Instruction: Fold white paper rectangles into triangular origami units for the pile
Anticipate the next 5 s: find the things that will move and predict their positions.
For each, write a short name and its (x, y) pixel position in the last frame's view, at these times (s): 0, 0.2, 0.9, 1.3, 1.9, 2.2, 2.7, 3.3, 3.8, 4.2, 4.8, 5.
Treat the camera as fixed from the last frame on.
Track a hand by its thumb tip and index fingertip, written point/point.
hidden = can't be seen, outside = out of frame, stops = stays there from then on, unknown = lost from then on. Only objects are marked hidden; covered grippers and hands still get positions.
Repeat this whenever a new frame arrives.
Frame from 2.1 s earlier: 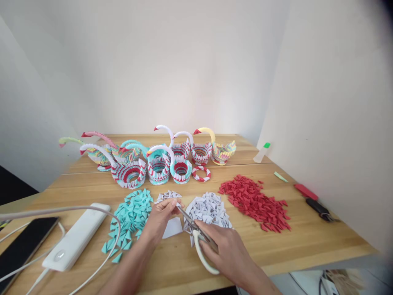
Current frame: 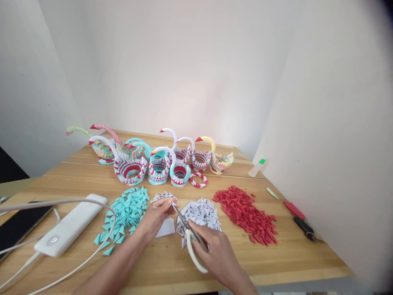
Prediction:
white-handled scissors: (190, 234) (191, 233) (237, 239) (240, 231) stops
small folded white paper unit: (174, 204) (174, 204) (176, 206) (189, 218) (190, 222) (191, 223) (192, 228) (193, 228) (206, 226) (193, 224) (190, 221) (189, 220)
left hand: (174, 200)/(177, 202) (173, 200)/(176, 202) (176, 202)/(179, 204) (186, 219)/(187, 217) (187, 223)/(190, 223) (187, 224)/(191, 226) (191, 230)/(193, 238) (189, 228)/(190, 235) (183, 216)/(183, 223) (188, 223)/(192, 219) (185, 221)/(188, 223) (186, 221)/(188, 223)
right hand: (195, 239)/(187, 222) (194, 239)/(186, 221) (242, 246)/(238, 235) (198, 226)/(194, 215) (196, 223)/(191, 223) (197, 224)/(192, 223) (198, 228)/(195, 232) (197, 223)/(200, 233) (207, 219)/(203, 232) (196, 218)/(196, 231) (196, 219)/(193, 224) (194, 222)/(192, 223)

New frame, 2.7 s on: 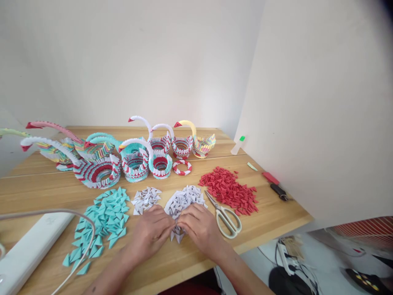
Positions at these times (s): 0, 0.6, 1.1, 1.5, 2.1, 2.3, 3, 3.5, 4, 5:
small folded white paper unit: (176, 221) (177, 221) (188, 218) (175, 218) (172, 216) (170, 216) (188, 208) (174, 218) (175, 221) hidden
left hand: (174, 225)/(178, 231) (172, 223)/(174, 230) (164, 212)/(166, 219) (169, 219)/(174, 213) (166, 217)/(169, 219) (167, 217)/(169, 219) (155, 203)/(160, 197) (173, 218)/(174, 222) (174, 222)/(175, 225) (159, 204)/(160, 211)
right hand: (181, 221)/(179, 225) (179, 216)/(184, 224) (188, 212)/(186, 224) (178, 211)/(180, 224) (178, 212)/(176, 218) (176, 216)/(174, 218) (194, 207)/(191, 212) (181, 216)/(177, 221) (180, 220)/(178, 224) outside

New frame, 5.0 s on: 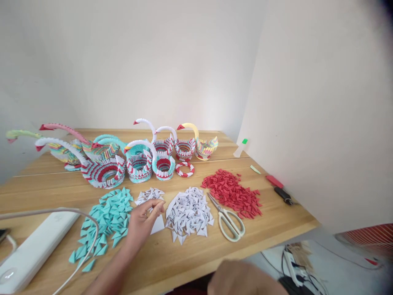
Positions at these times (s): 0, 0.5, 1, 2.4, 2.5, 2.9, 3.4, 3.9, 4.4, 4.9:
white-handled scissors: (225, 216) (225, 216) (225, 216) (225, 216) (225, 216) (225, 216) (224, 216) (206, 233) (195, 235) (194, 236)
small folded white paper unit: hidden hidden hidden (170, 207) (169, 208) (165, 203) stops
left hand: (162, 203)/(163, 211) (163, 204)/(163, 211) (165, 205)/(165, 214) (168, 208)/(172, 209) (167, 208)/(170, 208) (162, 203)/(166, 202) (161, 201)/(163, 199) (163, 204)/(167, 202) stops
right hand: outside (197, 207)/(193, 206) (198, 202)/(198, 206) (177, 211)/(168, 211) (176, 210)/(169, 211) (188, 210)/(183, 208) (229, 222)/(223, 214) (214, 241)/(204, 226) (204, 244)/(193, 229) (207, 243)/(193, 227)

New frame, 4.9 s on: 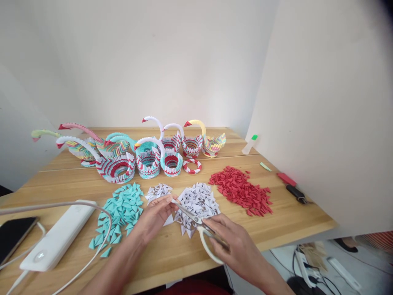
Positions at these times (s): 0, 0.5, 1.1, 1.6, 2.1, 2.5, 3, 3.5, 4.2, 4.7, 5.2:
white-handled scissors: (204, 230) (200, 230) (201, 229) (198, 231) (238, 218) (236, 215) stops
white paper rectangle: (168, 220) (168, 220) (168, 220) (168, 220) (168, 220) (168, 220) (168, 220) (168, 220) (159, 218) (164, 214) (170, 203)
left hand: (172, 199)/(176, 196) (178, 202)/(180, 202) (173, 197)/(176, 197) (172, 195)/(174, 194) (183, 204)/(182, 202) (190, 213)/(190, 201) (189, 201)/(191, 187) (162, 195)/(165, 190) (155, 191)/(158, 189) (159, 193)/(162, 201) (163, 201)/(165, 198)
right hand: (216, 238)/(202, 222) (201, 233)/(194, 221) (204, 234)/(195, 223) (206, 234)/(196, 219) (243, 221)/(239, 211) (239, 219)/(232, 209) outside outside (162, 223)/(161, 222) (167, 208)/(166, 211) (166, 197)/(167, 199)

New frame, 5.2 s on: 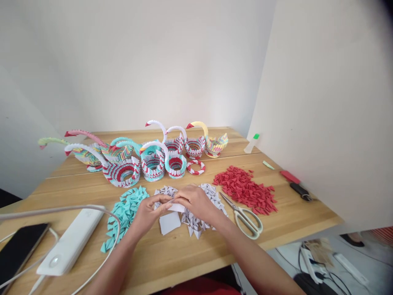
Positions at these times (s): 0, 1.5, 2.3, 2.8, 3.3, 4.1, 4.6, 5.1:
white paper rectangle: (177, 206) (174, 196) (175, 198) (173, 198) (174, 199) (174, 198) (174, 197) (171, 195)
left hand: (171, 204)/(172, 201) (172, 201)/(172, 196) (172, 199)/(173, 201) (173, 200)/(174, 206) (171, 198)/(172, 204) (173, 199)/(173, 203) (173, 198)/(173, 203) (167, 194)/(169, 203)
right hand: (173, 200)/(174, 202) (181, 195)/(182, 197) (180, 194)/(179, 193) (182, 194)/(180, 196) (177, 199)/(173, 192) (177, 199)/(177, 204) (176, 199)/(177, 205) (175, 201)/(178, 207)

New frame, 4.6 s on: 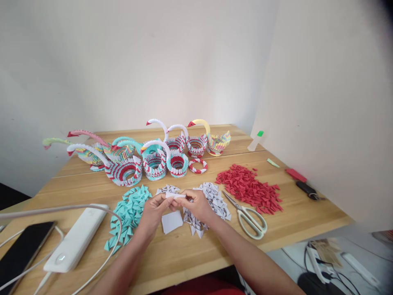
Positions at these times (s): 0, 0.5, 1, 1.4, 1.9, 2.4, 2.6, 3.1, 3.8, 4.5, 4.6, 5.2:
white paper rectangle: (176, 196) (173, 194) (172, 194) (178, 204) (173, 197) stops
right hand: (178, 199)/(179, 204) (177, 200)/(180, 207) (176, 202)/(181, 209) (181, 194)/(179, 200) (188, 186)/(188, 193) (189, 205)/(188, 212) (180, 187)/(177, 189) (182, 191)/(176, 188) (178, 195)/(177, 198) (177, 197)/(173, 189) (177, 196)/(173, 194) (177, 196)/(176, 197)

